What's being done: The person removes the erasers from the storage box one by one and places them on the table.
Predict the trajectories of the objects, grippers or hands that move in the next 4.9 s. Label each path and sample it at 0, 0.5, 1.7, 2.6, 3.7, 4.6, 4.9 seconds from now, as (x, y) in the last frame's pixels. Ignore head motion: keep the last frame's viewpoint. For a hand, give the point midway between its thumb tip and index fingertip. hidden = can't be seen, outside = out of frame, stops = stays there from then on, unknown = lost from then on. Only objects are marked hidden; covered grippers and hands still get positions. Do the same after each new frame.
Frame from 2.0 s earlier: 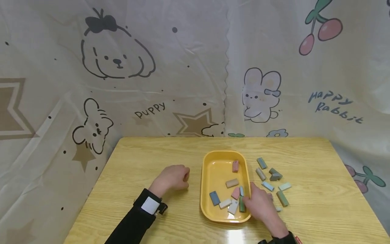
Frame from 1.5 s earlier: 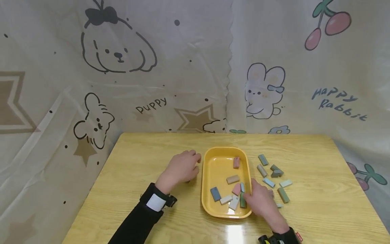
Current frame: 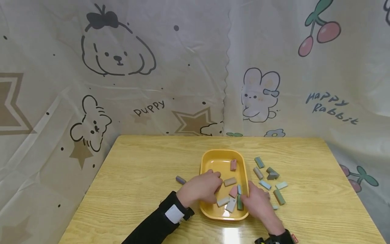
dark blue eraser: hidden (193, 162) (188, 169) stops
dusty pink rectangular eraser: (233, 165) (233, 165) (234, 166) hidden hidden hidden (173, 166)
left hand: (210, 192) (191, 163) (228, 158) (230, 171) (190, 157) (189, 152) (220, 161)

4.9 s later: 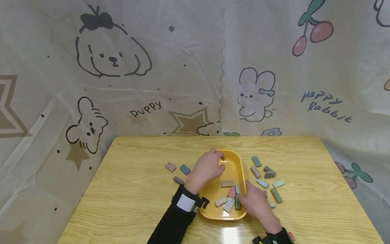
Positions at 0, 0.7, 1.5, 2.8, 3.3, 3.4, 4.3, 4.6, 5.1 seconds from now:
tan eraser: (227, 184) (198, 182) (165, 180) (164, 187) stops
left hand: (217, 161) (224, 182) (166, 179) (230, 180) (230, 185) (230, 186) (216, 174) (196, 163) (180, 167)

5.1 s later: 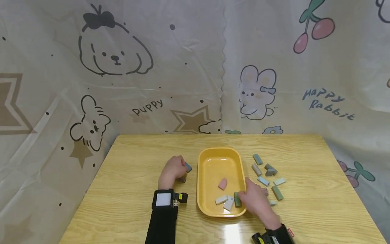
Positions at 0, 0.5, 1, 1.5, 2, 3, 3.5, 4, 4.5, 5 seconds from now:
narrow cream eraser: (221, 199) (221, 199) (221, 199) (221, 199) (221, 199) (221, 199) (218, 199) (205, 185) (171, 185) (174, 185)
left hand: (181, 165) (205, 156) (221, 183) (211, 171) (169, 168) (216, 173) (220, 195) (205, 178) (173, 176) (178, 168)

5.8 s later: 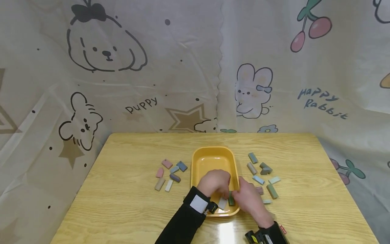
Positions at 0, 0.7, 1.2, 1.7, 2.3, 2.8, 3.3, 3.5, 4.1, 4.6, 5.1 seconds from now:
wide white eraser: (222, 203) (218, 201) hidden hidden hidden (181, 184) stops
green eraser: (231, 199) (231, 199) (231, 199) (231, 199) (231, 199) (231, 199) (231, 199) (232, 200) (226, 189) (181, 171) (148, 182)
left hand: (219, 189) (216, 194) (213, 191) (192, 173) (179, 183) (188, 171) (223, 189) (224, 196) (219, 191) (179, 171) (147, 180)

